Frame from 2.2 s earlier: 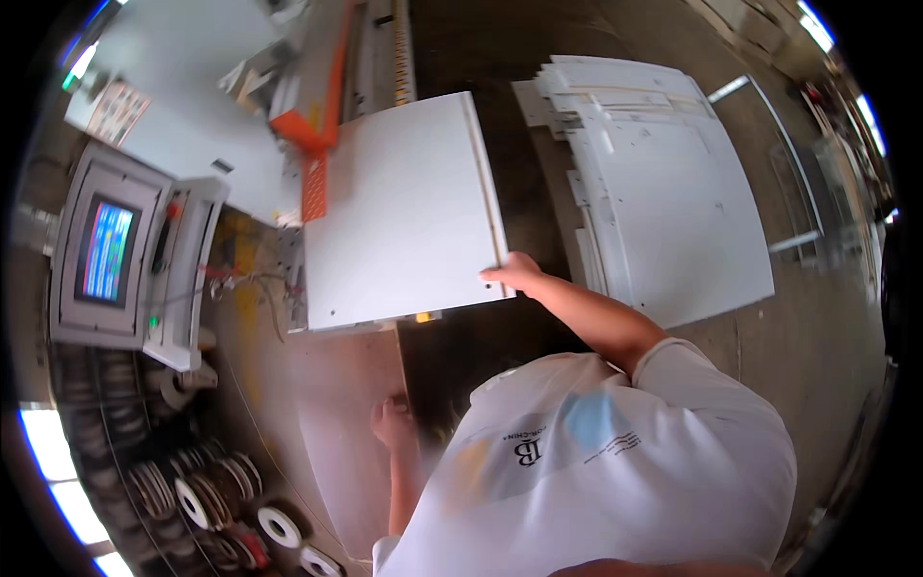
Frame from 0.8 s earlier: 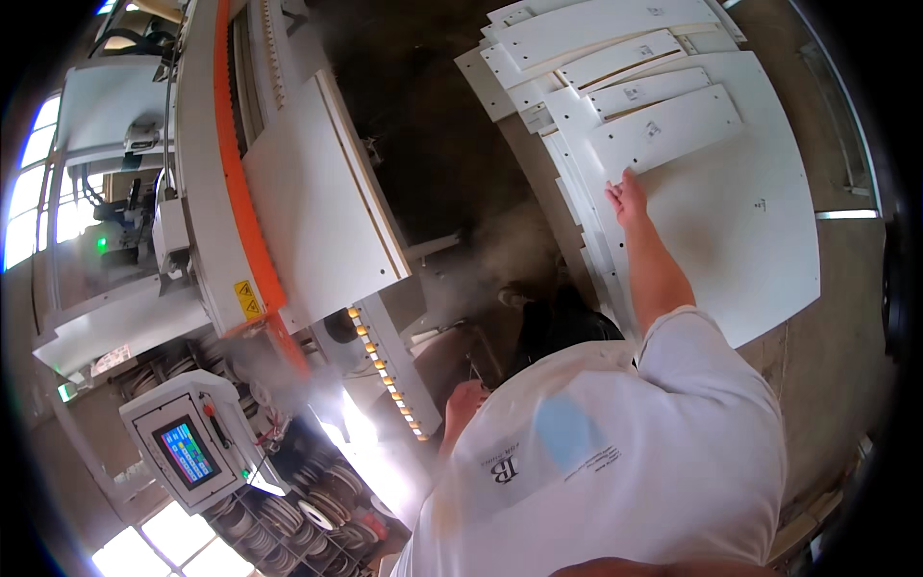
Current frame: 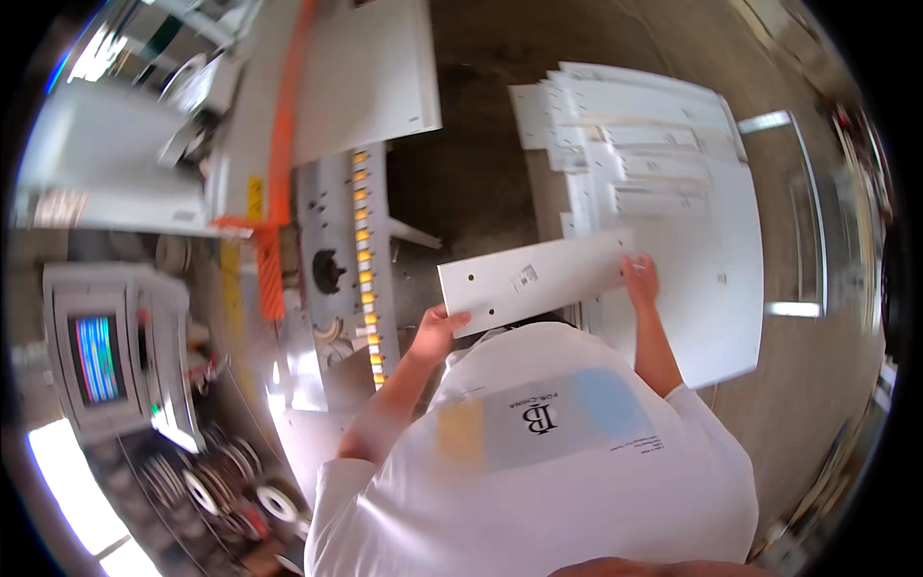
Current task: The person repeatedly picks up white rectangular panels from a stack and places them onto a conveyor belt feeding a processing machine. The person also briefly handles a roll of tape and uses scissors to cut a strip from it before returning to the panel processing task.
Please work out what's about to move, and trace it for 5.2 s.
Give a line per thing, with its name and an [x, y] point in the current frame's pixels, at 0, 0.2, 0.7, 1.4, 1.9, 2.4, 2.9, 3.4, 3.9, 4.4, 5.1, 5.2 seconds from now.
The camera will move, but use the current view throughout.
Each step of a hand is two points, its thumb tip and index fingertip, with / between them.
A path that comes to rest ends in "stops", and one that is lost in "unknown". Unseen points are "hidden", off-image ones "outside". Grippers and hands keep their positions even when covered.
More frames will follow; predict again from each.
short white panel with two holes: [534, 280] [464, 298] [308, 334] [239, 351] [207, 314] [203, 254] [120, 203] stops
narrow white grooved slat: [659, 201] [659, 201] [659, 201] [659, 201] [659, 201] [659, 201] [659, 201] [656, 201] [665, 178] [660, 185] [642, 222] [640, 223]
narrow white grooved slat: [656, 167] [656, 167] [656, 167] [656, 167] [656, 167] [656, 167] [656, 167] [656, 167] [656, 167] [660, 171] [637, 206] [642, 204]
left hand: [467, 314]/[474, 303] [415, 321]/[421, 312] [347, 314]/[341, 310] [348, 316]/[326, 325] [340, 288]/[320, 300] [335, 261]/[311, 269] [339, 230]/[319, 233] [474, 282]/[471, 274] [460, 261]/[458, 257] [514, 226]/[512, 221] [614, 166]/[618, 137] [603, 175]/[606, 145]
right hand: [627, 259]/[639, 254] [609, 228]/[600, 236] [473, 246]/[475, 255] [456, 268]/[461, 281] [465, 237]/[456, 252] [459, 214]/[449, 222] [496, 230]/[497, 209] [638, 224]/[634, 191] [638, 202]/[632, 170] [641, 201]/[635, 176] [612, 249]/[622, 258] [604, 246]/[612, 259]

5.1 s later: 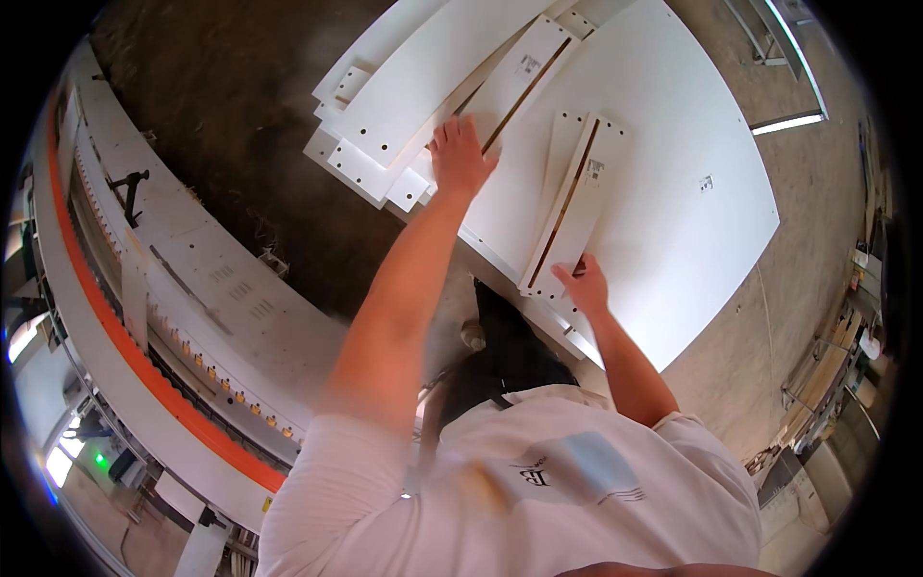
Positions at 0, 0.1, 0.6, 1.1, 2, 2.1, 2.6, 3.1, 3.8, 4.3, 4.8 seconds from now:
narrow white grooved slat: [575, 209] [573, 211] [561, 233] [542, 240] [394, 494] [395, 500] [382, 533] [386, 523] [378, 515] stops
narrow white grooved slat: [557, 188] [561, 178] [557, 212] [504, 291] [364, 476] [365, 484] [350, 504] [399, 488] [400, 485] [413, 496] [421, 494]
narrow white grooved slat: [516, 87] [506, 107] [428, 313] [370, 468] [359, 517] [354, 518] hidden hidden hidden hidden hidden
left hand: [492, 160]/[467, 118] [486, 187]/[460, 146] [438, 371]/[409, 350] [429, 476]/[404, 480] [384, 499]/[375, 502] [375, 499]/[366, 502] [451, 517]/[402, 529] [441, 508]/[415, 518] [408, 508]/[395, 514] [408, 510]/[395, 516] [400, 504]/[387, 510]
right hand: [558, 269]/[576, 259] [547, 269]/[565, 266] [535, 243]/[530, 244] [523, 234]/[508, 227] [421, 489]/[401, 465] [423, 495]/[404, 472] [425, 507]/[408, 486] [427, 497]/[414, 476] [428, 495]/[418, 475] [434, 502]/[419, 487] [440, 500]/[428, 486]

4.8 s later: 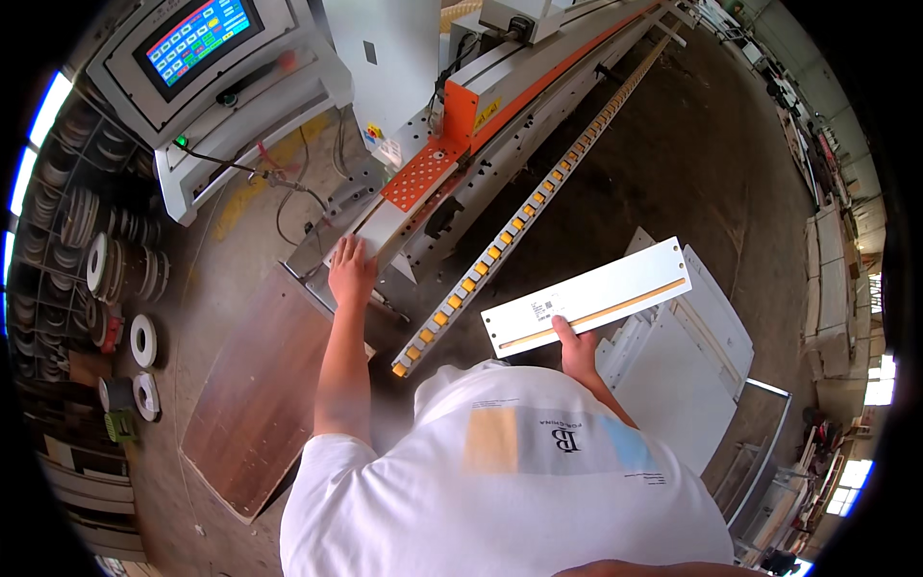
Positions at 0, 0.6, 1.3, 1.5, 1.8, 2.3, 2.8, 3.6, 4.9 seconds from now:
narrow white grooved slat: [384, 224] [386, 222] [386, 221] [403, 206] [420, 185] hidden hidden hidden hidden
narrow white grooved slat: [587, 299] [590, 299] [593, 303] [597, 307] [597, 307] [565, 285] [410, 235] [384, 224] [388, 211]
left hand: [371, 260]/[360, 240] [373, 257]/[361, 238] [374, 254]/[363, 238] [393, 234]/[381, 217] [430, 242]/[422, 223] [505, 337]/[504, 296] [381, 289]/[368, 267] [365, 264]/[353, 251] [365, 260]/[357, 246]
right hand: [558, 318]/[560, 306] [563, 318]/[564, 307] [567, 322]/[568, 313] [572, 323]/[574, 313] [572, 321]/[573, 312] [532, 315]/[529, 307] [540, 321]/[540, 311] [563, 394]/[566, 390] [548, 380]/[552, 378]

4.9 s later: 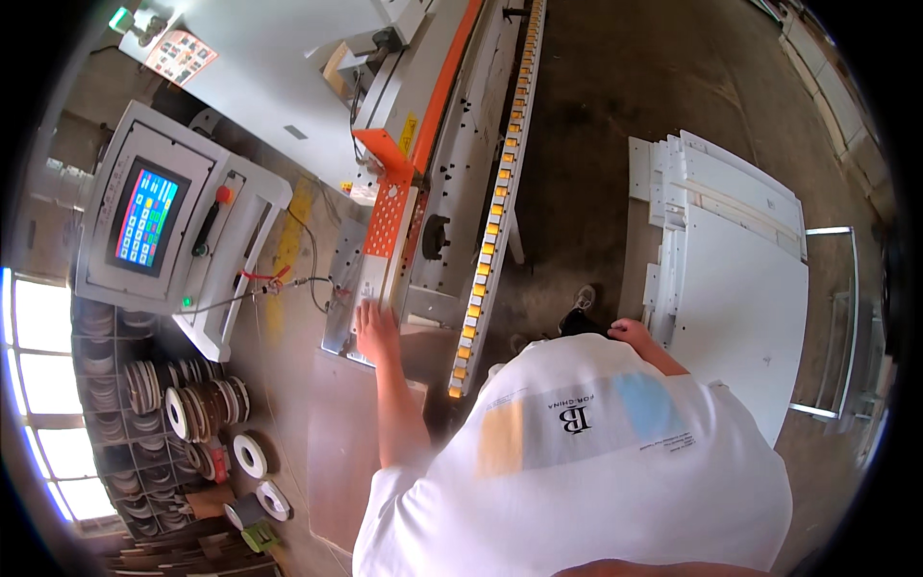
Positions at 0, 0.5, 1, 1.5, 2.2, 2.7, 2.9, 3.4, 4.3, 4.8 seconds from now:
narrow white grooved slat: [384, 260] [388, 256] [401, 227] hidden hidden hidden hidden hidden hidden hidden
long white panel with two holes: [738, 188] [738, 188] [738, 188] [738, 188] [738, 175] [732, 181] [711, 179] [698, 176] [650, 150] [523, 264]
left hand: [387, 310]/[374, 303] [388, 308]/[376, 300] [391, 270]/[378, 261] [480, 282]/[460, 264] [468, 290]/[442, 280] [476, 281]/[450, 274] [469, 283]/[444, 277] [477, 280]/[451, 268] [577, 285]/[565, 229] [521, 338]/[497, 280]
right hand: [608, 334]/[613, 328] [609, 334]/[613, 328] [615, 338]/[620, 334] [645, 291]/[643, 297] [688, 184]/[679, 202] [672, 198]/[658, 210] [654, 199]/[643, 211] [674, 197]/[670, 200] [585, 255]/[582, 238] [539, 267]/[532, 264]

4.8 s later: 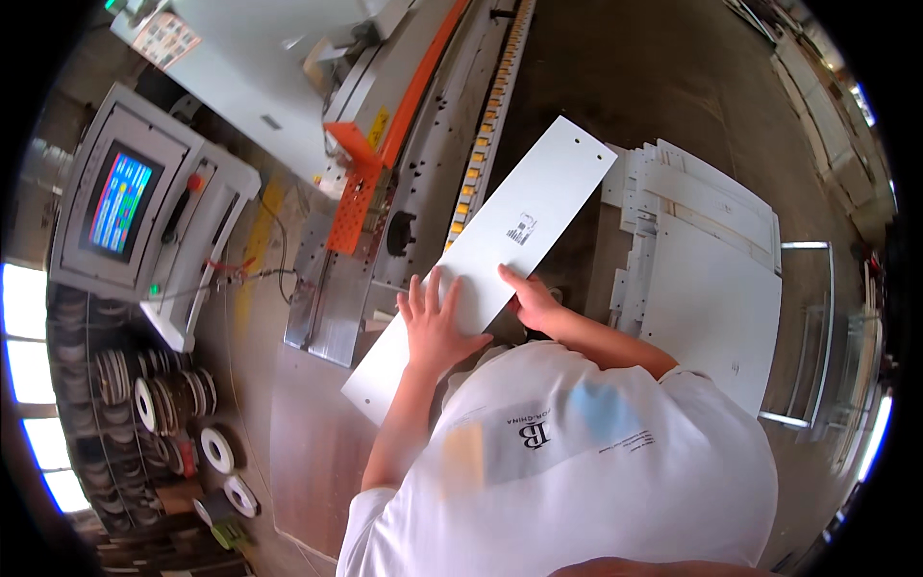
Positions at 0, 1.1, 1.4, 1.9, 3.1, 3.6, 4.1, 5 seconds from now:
long white panel with two holes: [483, 264] [338, 311] [350, 289] [368, 243] [409, 152] [409, 152] hidden hidden
long white panel with small holes: [714, 217] [714, 217] [714, 217] [714, 217] [704, 206] [706, 206] [636, 235] [355, 314]
left hand: [481, 338]/[458, 279] [362, 343]/[351, 330] [371, 305]/[361, 291] [413, 252]/[409, 233] [473, 260]/[447, 230] [608, 227]/[606, 227] [511, 269]/[520, 254] [313, 442]/[301, 447]
right hand: [501, 268]/[495, 265] [542, 298]/[541, 299] [572, 311]/[572, 312] [580, 303]/[579, 304] [641, 214]/[633, 215] [615, 250]/[601, 250] [673, 260]/[663, 253] [416, 263]/[412, 271]

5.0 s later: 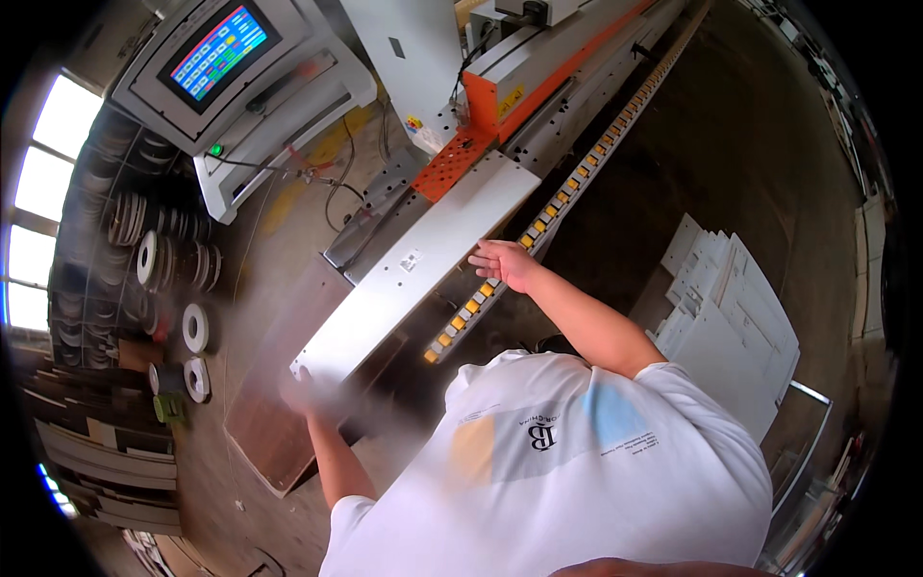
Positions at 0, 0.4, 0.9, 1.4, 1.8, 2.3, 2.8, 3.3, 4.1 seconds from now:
long white panel with small holes: [411, 263] [383, 279] [381, 267] [382, 266] [398, 246] [426, 210] [462, 176] [495, 133] [495, 133]
left hand: [301, 367]/[287, 368] [416, 297]/[404, 279] [406, 280]/[401, 264] [409, 277]/[403, 260] [442, 238]/[437, 219] [388, 304]/[382, 289] [424, 254]/[425, 242] [506, 260]/[486, 244] [506, 264]/[482, 245]
right hand: [483, 240]/[474, 246] [527, 289]/[521, 292] [620, 367]/[618, 370] [596, 344]/[594, 347] [598, 355]/[598, 353] [588, 362]/[589, 365] [593, 357]/[594, 357] [666, 325]/[664, 328] [705, 303]/[705, 302]

